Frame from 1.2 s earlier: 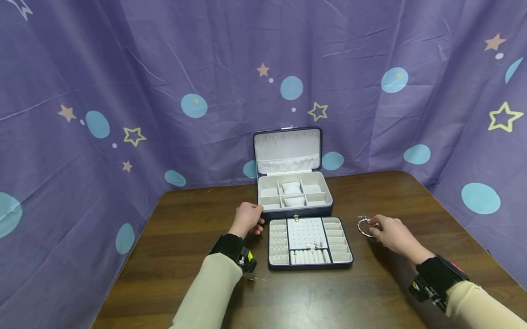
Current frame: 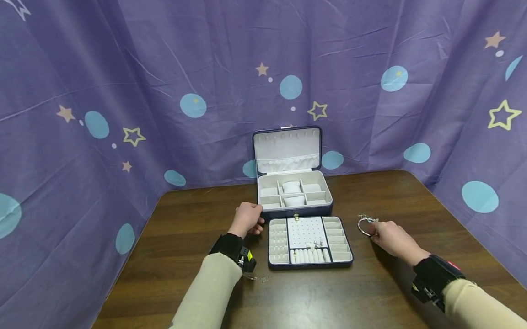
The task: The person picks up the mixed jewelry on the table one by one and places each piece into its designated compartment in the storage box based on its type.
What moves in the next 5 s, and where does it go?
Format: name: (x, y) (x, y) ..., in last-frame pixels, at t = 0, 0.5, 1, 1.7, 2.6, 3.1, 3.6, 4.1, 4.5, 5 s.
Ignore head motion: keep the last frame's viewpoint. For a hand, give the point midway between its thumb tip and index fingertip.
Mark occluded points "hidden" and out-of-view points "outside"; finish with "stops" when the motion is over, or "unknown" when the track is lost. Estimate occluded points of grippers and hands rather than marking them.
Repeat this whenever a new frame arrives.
silver bangle bracelet: (366, 228) (368, 228) (369, 227) (362, 215) (352, 199) (345, 188) (335, 181) (327, 176) (318, 170) (314, 168)
right hand: (366, 238) (366, 236) (368, 234) (366, 221) (358, 208) (351, 195) (342, 186) (328, 179) (321, 175) (316, 175)

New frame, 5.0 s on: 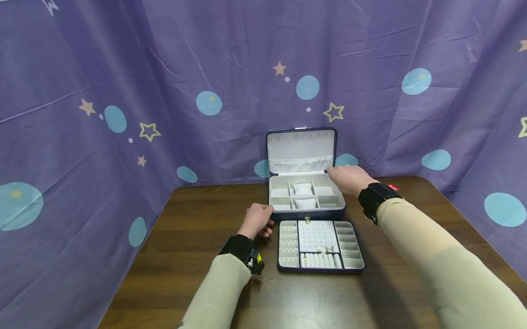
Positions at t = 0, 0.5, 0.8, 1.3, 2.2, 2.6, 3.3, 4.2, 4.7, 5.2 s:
silver bangle bracelet: (328, 171) (323, 171) (324, 173) (320, 181) (320, 185) (318, 187) (317, 188) (319, 190) stops
right hand: (330, 178) (328, 180) (326, 179) (324, 188) (323, 192) (324, 193) (322, 194) (323, 197) (323, 199) (324, 201)

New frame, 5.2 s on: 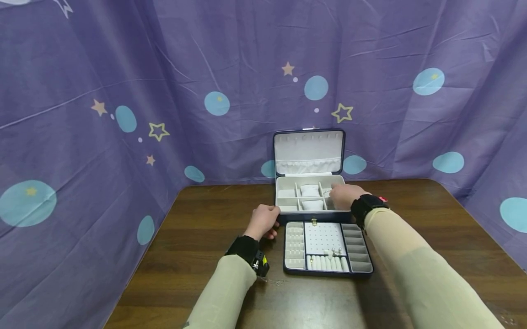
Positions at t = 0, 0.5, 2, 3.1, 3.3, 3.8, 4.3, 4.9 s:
silver bangle bracelet: (329, 194) (331, 194) (321, 213) stops
navy jewelry box with hinged lid: (310, 188) (310, 188) (300, 191) (287, 195) (285, 197) (284, 201) stops
jewelry tray with white compartments: (326, 248) (326, 248) (323, 250) (315, 258) (314, 260) (315, 267) (316, 270) (317, 271)
left hand: (273, 211) (272, 211) (261, 216) unknown
right hand: (331, 202) (329, 197) (331, 204) (319, 207) (318, 209) (319, 215) (319, 218) (332, 201)

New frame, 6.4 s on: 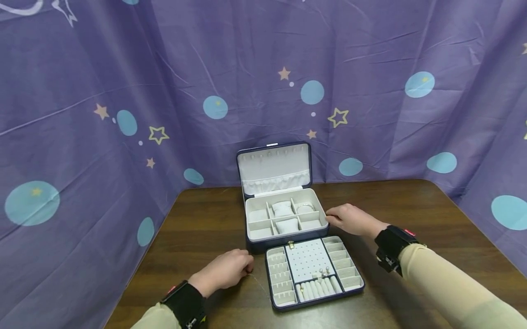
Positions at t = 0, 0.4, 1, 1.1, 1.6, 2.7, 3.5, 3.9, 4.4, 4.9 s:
thin chain necklace: (254, 277) hidden hidden hidden hidden (251, 258) (261, 246) (267, 239) (273, 234) (279, 228)
left hand: (242, 273) (238, 271) (236, 272) (237, 272) (237, 271) (232, 258) (242, 231) (252, 222) (259, 212) (263, 209)
right hand: (321, 221) (321, 221) (320, 221) (321, 221) (321, 221) (321, 220) (300, 213) (283, 223) (273, 236) (273, 243)

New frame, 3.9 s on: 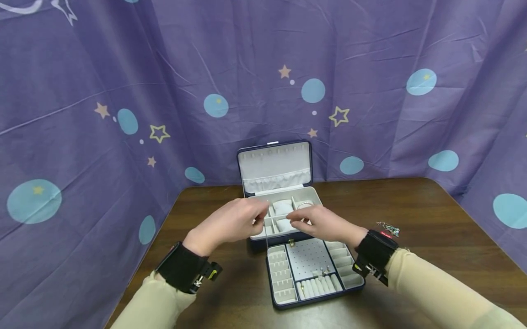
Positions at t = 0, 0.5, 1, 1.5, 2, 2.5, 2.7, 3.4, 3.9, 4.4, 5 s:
thin chain necklace: (267, 239) (273, 233) (279, 228) (279, 223) (283, 221) (284, 224) (285, 226) (290, 230) (293, 230) (300, 228) (299, 233)
left hand: (252, 220) (259, 211) (263, 208) (257, 208) (252, 215) (255, 222) (258, 226) (269, 238) (271, 240) (278, 234) (292, 215)
right hand: (283, 222) (273, 234) (273, 242) (280, 239) (293, 224) (296, 218) (297, 215) (294, 206) (293, 203) (291, 206) (286, 208)

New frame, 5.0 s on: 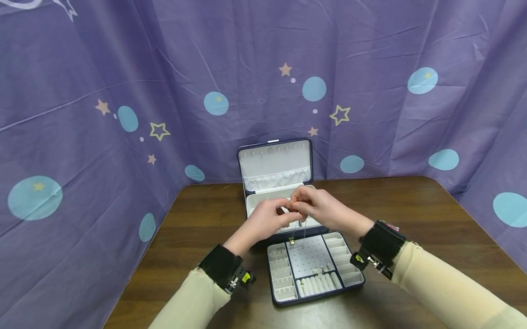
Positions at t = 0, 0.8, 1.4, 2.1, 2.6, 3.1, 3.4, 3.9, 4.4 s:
thin chain necklace: (300, 231) (297, 228) (295, 226) (291, 222) (288, 216) (285, 208) (283, 204) (281, 195) (278, 190)
left hand: (293, 214) (282, 210) (276, 209) (281, 205) (275, 194) (267, 187) (263, 184) (257, 179) (254, 173)
right hand: (287, 207) (285, 205) (290, 204) (283, 198) (281, 196) (281, 189) (279, 185) (275, 176) (273, 171)

